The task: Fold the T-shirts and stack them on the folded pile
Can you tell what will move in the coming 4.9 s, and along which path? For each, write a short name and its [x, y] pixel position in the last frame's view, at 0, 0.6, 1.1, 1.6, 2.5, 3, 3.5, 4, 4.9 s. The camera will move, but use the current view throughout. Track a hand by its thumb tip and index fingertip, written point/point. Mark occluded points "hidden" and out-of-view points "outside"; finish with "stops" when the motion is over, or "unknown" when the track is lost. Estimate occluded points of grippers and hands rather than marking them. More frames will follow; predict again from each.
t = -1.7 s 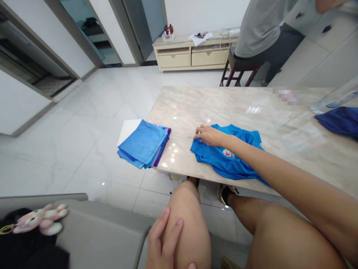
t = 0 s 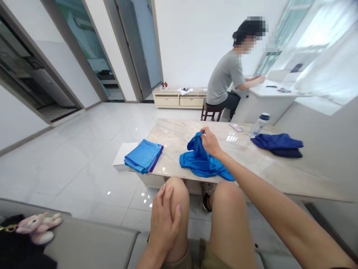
bright blue PEAK T-shirt: [202, 158] [240, 137] [225, 162] [224, 148] [217, 150] [212, 159] [200, 159] [197, 157] [196, 157]
left hand: [175, 205]/[172, 186] [231, 163]/[212, 144] [169, 88]/[169, 97] [145, 46]/[134, 79] [143, 86]/[141, 99] [154, 122]/[146, 132] [172, 128]/[169, 133] [177, 128]/[175, 131] [166, 179]/[162, 180]
right hand: [202, 133]/[199, 132] outside [308, 50]/[304, 46] outside/[342, 73] outside/[345, 79] [287, 128]/[285, 132] [226, 129]/[228, 131] [219, 127]/[219, 128] [227, 190]/[229, 193]

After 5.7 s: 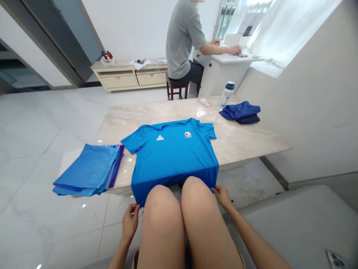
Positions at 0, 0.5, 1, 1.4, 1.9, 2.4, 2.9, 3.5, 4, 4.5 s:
right hand: [211, 188]/[216, 194] [218, 163]/[215, 162] [187, 135]/[187, 130] [185, 130]/[187, 124] [189, 150]/[191, 141] [227, 139]/[226, 139] [218, 131]/[220, 133] [216, 136]/[221, 137] [225, 137]/[227, 137] [201, 127]/[201, 121]

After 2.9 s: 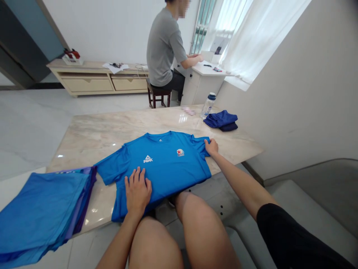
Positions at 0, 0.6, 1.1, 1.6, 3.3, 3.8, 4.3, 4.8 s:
right hand: [205, 140]/[207, 142] [204, 145]/[208, 146] [213, 146]/[214, 146] [190, 138]/[190, 132] [184, 158]/[184, 148] [183, 158]/[183, 149] [189, 144]/[191, 135] [189, 144]/[190, 141]

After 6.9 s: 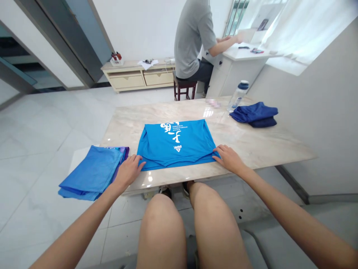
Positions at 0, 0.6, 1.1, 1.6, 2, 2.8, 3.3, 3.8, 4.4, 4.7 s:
bright blue PEAK T-shirt: [176, 143] [175, 154] [172, 155] [167, 156] [160, 158] [160, 159] [160, 160] [156, 160] stops
left hand: [144, 162]/[142, 162] [136, 176]/[134, 180] unknown
right hand: [213, 156]/[213, 153] [219, 164]/[221, 168] [210, 153]/[214, 157] [199, 141]/[203, 146] [197, 133]/[198, 133] [167, 134]/[166, 136] [162, 139]/[163, 139] [146, 131]/[148, 133] [158, 171]/[164, 165] [171, 183]/[172, 180]

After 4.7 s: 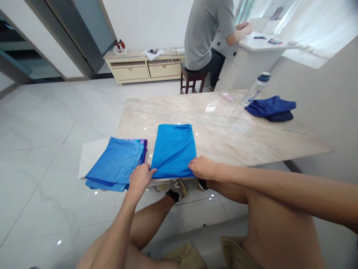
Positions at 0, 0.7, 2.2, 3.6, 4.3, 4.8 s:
bright blue PEAK T-shirt: [174, 151] [176, 151] [176, 151] [174, 140] [183, 158] [183, 157]
left hand: [155, 170]/[151, 174] [156, 165]/[152, 168] [157, 146]/[154, 147] [148, 136]/[143, 140] [150, 150]/[146, 149] [167, 162]/[161, 172]
right hand: [193, 175]/[193, 172] [190, 158]/[190, 158] [192, 147]/[194, 146] [194, 119]/[198, 123] [201, 131]/[201, 131] [198, 153]/[207, 155]

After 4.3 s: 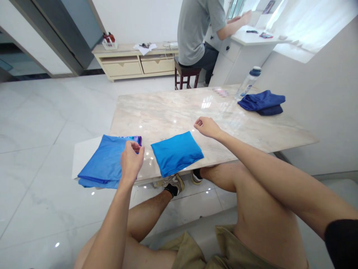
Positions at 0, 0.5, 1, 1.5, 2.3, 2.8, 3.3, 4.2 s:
bright blue PEAK T-shirt: [177, 153] [177, 152] [178, 151] [179, 150] [130, 215] [94, 151] [105, 163] [105, 163]
left hand: [143, 146]/[139, 146] [162, 157]/[156, 168] [168, 155]/[163, 161] [165, 153]/[165, 154] [113, 193]/[108, 198] [79, 166]/[74, 174] [96, 228]/[105, 226] [83, 240]/[99, 230]
right hand: [194, 126]/[195, 127] [192, 148]/[200, 149] [190, 150]/[197, 147] [192, 147]/[193, 143] [197, 139]/[197, 141] [193, 142]/[195, 144] [182, 138]/[183, 140] [169, 150]/[169, 152]

